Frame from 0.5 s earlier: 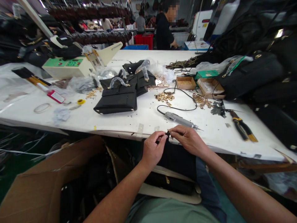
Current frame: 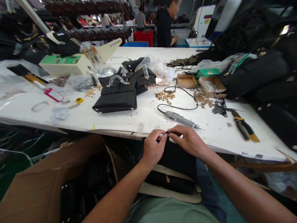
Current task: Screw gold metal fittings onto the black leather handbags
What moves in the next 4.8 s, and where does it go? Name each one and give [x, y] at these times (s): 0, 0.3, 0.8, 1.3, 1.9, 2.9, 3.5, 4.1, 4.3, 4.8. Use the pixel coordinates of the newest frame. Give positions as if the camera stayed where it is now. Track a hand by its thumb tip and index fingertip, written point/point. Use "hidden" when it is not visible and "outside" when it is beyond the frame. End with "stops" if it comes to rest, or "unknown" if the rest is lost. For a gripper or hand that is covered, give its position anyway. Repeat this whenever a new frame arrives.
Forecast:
black leather handbag with beige trim: [171, 167] [171, 167] [171, 166] [171, 166] [171, 166] [171, 166] [171, 166] [171, 166] [171, 166] [170, 157]
left hand: [165, 135]/[167, 133] [166, 135]/[168, 132] [167, 135]/[169, 134] [167, 134]/[168, 134] [167, 133]/[168, 135] [168, 132]/[168, 136] [169, 135]/[169, 133] [168, 135]/[170, 136] [168, 135]/[169, 137] [166, 125]/[168, 127]
right hand: [170, 135]/[166, 135] [171, 135]/[165, 134] [171, 134]/[167, 134] [172, 133]/[166, 133] [172, 134]/[166, 135] [172, 135]/[167, 135] [171, 134]/[168, 133] [172, 136]/[169, 136] [172, 135]/[169, 137] [169, 126]/[168, 127]

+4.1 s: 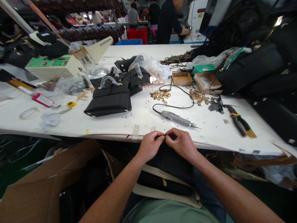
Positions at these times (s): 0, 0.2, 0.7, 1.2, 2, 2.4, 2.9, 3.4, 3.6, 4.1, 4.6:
black leather handbag with beige trim: [168, 170] [168, 170] [167, 159] [165, 157] stops
gold metal clasp fitting: [165, 135] [165, 135] [163, 128] stops
left hand: [164, 137]/[166, 138] [164, 137]/[166, 138] [162, 126]/[164, 128] [162, 136]/[164, 133] stops
right hand: [168, 137]/[165, 138] [168, 137]/[165, 138] [165, 127]/[164, 128] [165, 126]/[163, 127] [165, 129]/[163, 128] stops

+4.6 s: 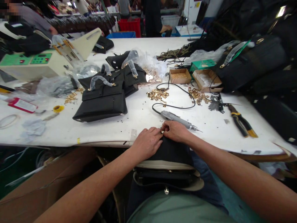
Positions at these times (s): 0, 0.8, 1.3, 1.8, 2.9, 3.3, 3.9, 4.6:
black leather handbag with beige trim: [168, 164] [167, 151] [168, 150] [167, 154] [166, 164] [167, 162] [166, 160] [167, 159]
right hand: [166, 133]/[163, 131] [176, 116]/[175, 117] [198, 103]/[196, 102] unknown

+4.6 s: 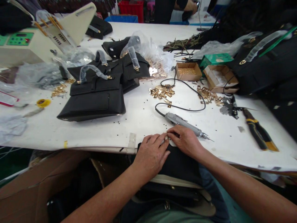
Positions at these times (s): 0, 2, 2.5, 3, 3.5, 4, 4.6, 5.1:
black leather handbag with beige trim: [173, 175] hidden hidden [174, 154] [173, 172] [173, 174] stops
gray corded electric screwdriver: [184, 125] [184, 125] [184, 125] [184, 125] [184, 125] [184, 123] [279, 90] [251, 100]
right hand: [168, 134]/[166, 135] [185, 66]/[187, 67] [173, 71]/[175, 70] [201, 75]/[198, 79] [220, 115]/[212, 113] [183, 130]/[185, 121] [263, 90]/[254, 96] [235, 98]/[231, 106]

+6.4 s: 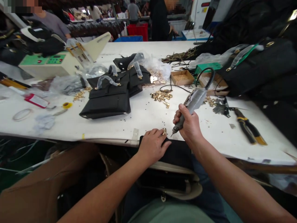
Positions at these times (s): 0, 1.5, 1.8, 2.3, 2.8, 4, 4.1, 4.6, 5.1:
black leather handbag with beige trim: [169, 167] [168, 167] [169, 167] [168, 167] [168, 166] [169, 160] stops
gray corded electric screwdriver: [189, 108] [184, 111] [187, 108] [177, 104] [169, 107] [180, 120] stops
right hand: [180, 105]/[181, 111] [174, 109]/[176, 116] [176, 105]/[178, 113] [164, 106]/[166, 114] [158, 115]/[161, 120] [190, 124]/[190, 120] [204, 124]/[203, 124] [211, 126]/[211, 127] [210, 121]/[209, 123]

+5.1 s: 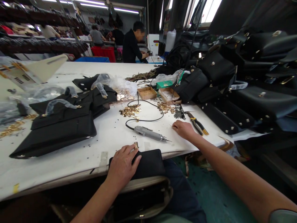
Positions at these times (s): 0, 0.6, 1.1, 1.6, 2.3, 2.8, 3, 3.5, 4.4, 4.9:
black leather handbag with beige trim: [143, 177] [143, 178] [143, 177] [143, 178] [143, 180] [143, 181] [142, 181] [142, 178] [145, 178] [141, 186]
gray corded electric screwdriver: [149, 133] [149, 133] [149, 133] [149, 133] [149, 133] [149, 133] [149, 133] [168, 108] [173, 105] [148, 123]
right hand: [173, 127]/[174, 128] [176, 129]/[176, 129] [185, 131]/[186, 132] [183, 131]/[183, 131] [161, 130]/[160, 130] [183, 144]/[184, 147] [156, 136]/[157, 131] [168, 108]/[166, 111] [167, 102]/[168, 106] [141, 121]/[144, 126]

